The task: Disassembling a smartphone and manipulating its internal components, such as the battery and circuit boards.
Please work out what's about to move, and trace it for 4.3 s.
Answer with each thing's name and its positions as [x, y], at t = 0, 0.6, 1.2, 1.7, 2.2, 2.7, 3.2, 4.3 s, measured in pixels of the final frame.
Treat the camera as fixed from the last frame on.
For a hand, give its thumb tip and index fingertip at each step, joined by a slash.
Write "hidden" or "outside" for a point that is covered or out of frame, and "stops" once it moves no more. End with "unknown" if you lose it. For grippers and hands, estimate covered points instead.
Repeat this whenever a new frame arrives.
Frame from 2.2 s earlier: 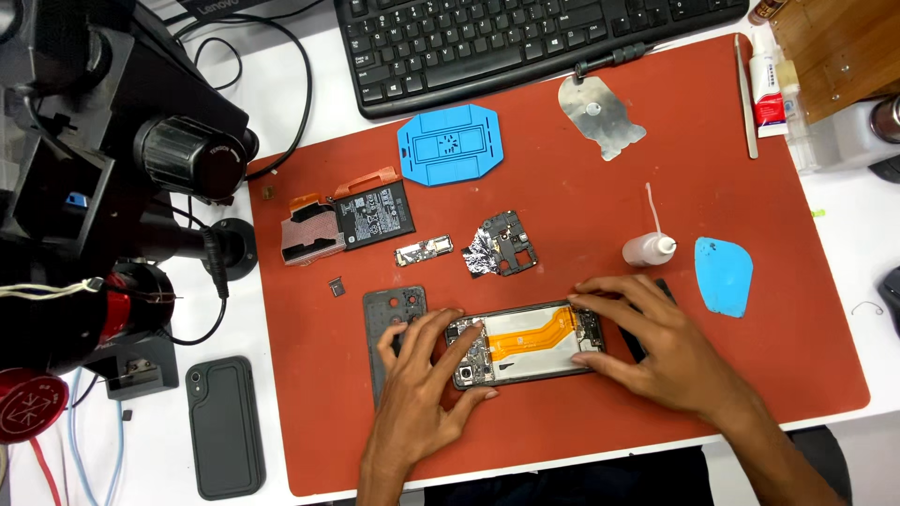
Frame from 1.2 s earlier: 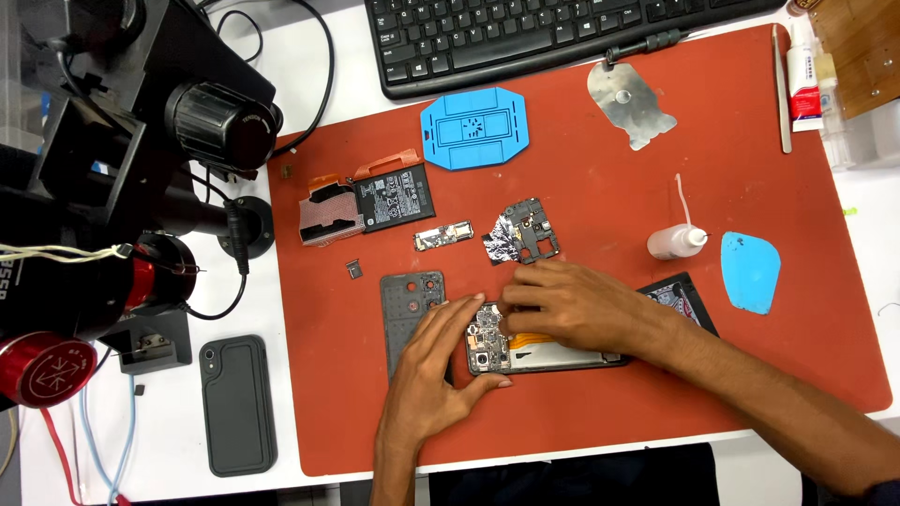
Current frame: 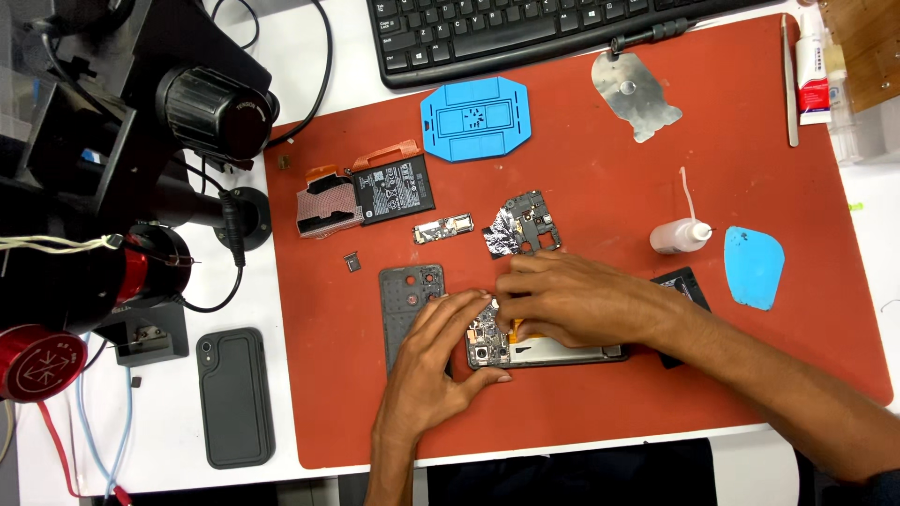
orange flex ribbon cable: [529, 332] [529, 332] [529, 332] [529, 332] [529, 332] [529, 332] [529, 332] [565, 325]
left hand: [514, 374]/[490, 298] [514, 376]/[486, 294] [513, 377]/[484, 296] [515, 371]/[497, 306] [517, 372]/[503, 317] [540, 331]/[516, 322] [526, 319]/[519, 326] [524, 323]/[521, 327]
right hand: [515, 340]/[508, 328] [504, 333]/[510, 338] [511, 331]/[521, 341] [512, 333]/[518, 342] [521, 331]/[509, 332] [567, 386]/[561, 301] [552, 377]/[562, 287] [552, 371]/[553, 290]

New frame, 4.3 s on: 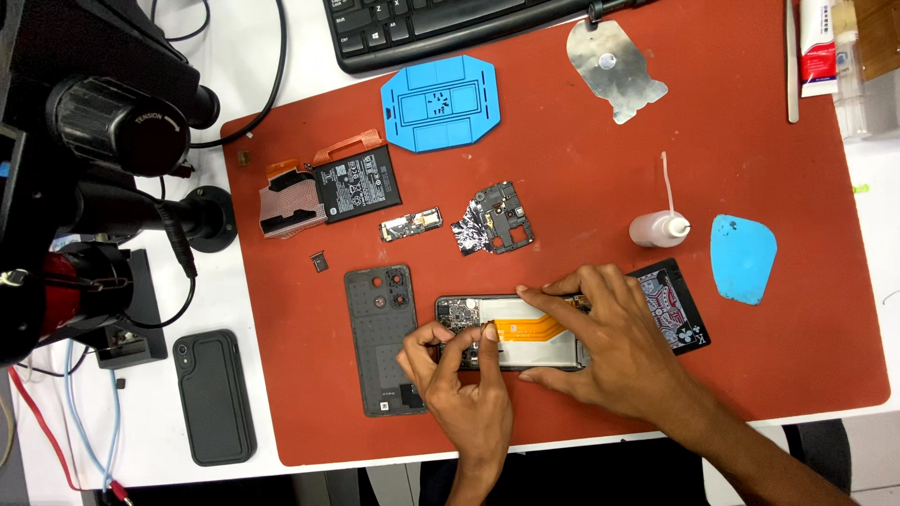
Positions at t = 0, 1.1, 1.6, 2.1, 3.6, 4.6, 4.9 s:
left hand: [489, 328]/[487, 330] [492, 329]/[489, 330] [495, 330]/[491, 329] [501, 331]/[497, 336] [508, 332]/[505, 275] [519, 329]/[511, 273] [519, 331]/[516, 274]

